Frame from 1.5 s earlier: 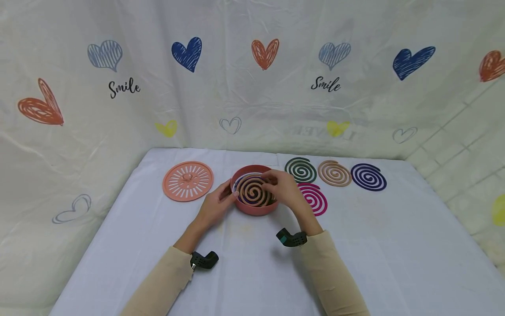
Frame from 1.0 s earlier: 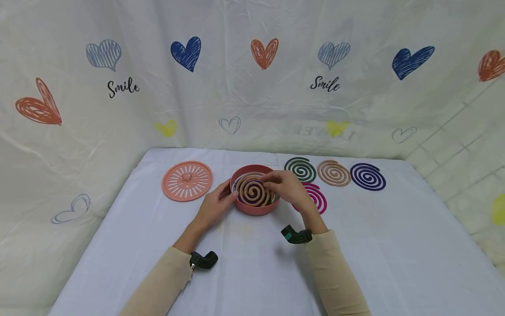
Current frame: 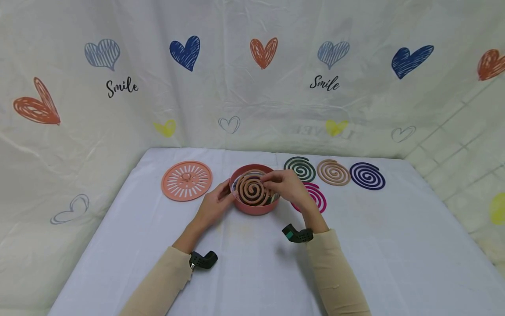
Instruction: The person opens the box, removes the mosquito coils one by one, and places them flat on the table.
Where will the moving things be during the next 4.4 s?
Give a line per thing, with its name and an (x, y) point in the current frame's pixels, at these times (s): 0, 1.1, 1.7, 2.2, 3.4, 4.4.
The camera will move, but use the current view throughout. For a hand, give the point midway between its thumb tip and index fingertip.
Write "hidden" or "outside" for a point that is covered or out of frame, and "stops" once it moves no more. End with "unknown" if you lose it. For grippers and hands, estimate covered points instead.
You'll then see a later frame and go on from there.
tan spiral mosquito coil: (252, 189) (262, 180) (267, 176) (271, 172) (297, 173) (318, 177)
right hand: (269, 183) (282, 173) (286, 171) (290, 167) (316, 170) (341, 172)

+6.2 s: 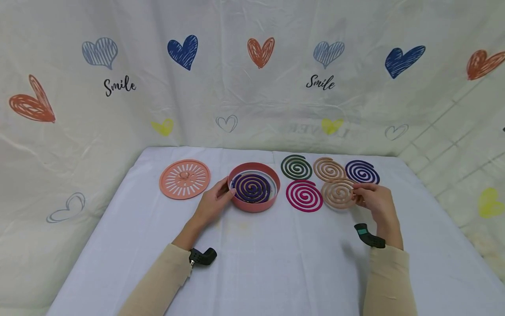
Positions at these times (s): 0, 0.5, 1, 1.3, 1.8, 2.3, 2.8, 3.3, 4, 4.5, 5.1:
right hand: (362, 188) (362, 192) (364, 195) (364, 197) (365, 195) (364, 191) (362, 184) (360, 176) (358, 169) (353, 167) (347, 165)

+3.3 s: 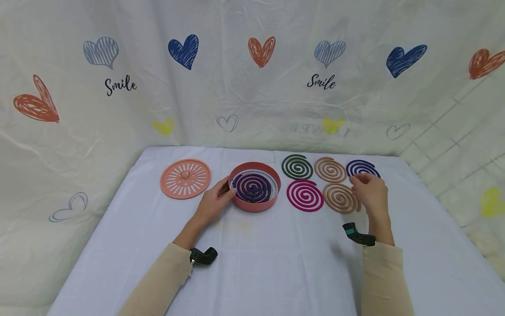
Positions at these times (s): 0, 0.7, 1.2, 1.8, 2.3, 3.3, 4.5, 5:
right hand: (361, 176) (359, 169) (354, 167) (347, 165) (341, 164) (326, 160) (298, 155) (289, 160)

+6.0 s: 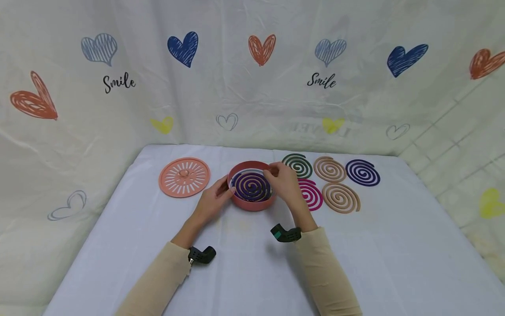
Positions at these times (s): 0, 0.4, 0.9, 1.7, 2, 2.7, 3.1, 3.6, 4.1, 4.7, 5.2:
purple spiral mosquito coil: (251, 186) (251, 186) (250, 187) (249, 185) (249, 185) (249, 184) (249, 184) (250, 184) (250, 183) (253, 179) (256, 176)
right hand: (273, 169) (268, 173) (265, 175) (266, 174) (266, 175) (265, 177) (265, 178) (265, 177) (267, 176) (271, 171) (274, 168)

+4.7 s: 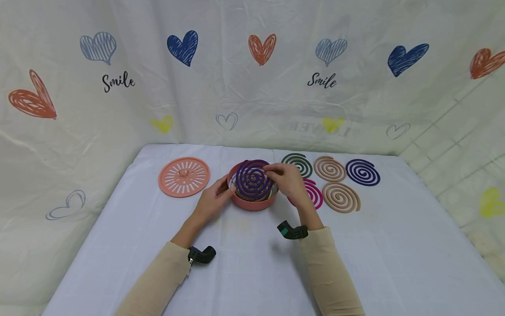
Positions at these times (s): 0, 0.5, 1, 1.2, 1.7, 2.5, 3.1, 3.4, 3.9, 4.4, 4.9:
purple spiral mosquito coil: (253, 179) (256, 176) (258, 173) (260, 172) (272, 171) (293, 172) (313, 172) (322, 171) (338, 171) (355, 172) (367, 176)
right hand: (271, 171) (274, 168) (277, 166) (279, 165) (290, 164) (312, 167) (334, 168) (343, 168) (363, 168) (381, 172) (389, 175)

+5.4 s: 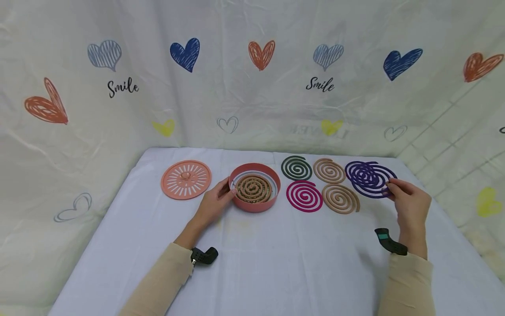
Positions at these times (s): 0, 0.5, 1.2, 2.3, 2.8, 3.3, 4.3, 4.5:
purple spiral mosquito coil: (374, 181) (379, 186) (381, 193) (378, 200) stops
right hand: (397, 181) (399, 186) (401, 194) (402, 205) (405, 205) (409, 202) (399, 173) (390, 166)

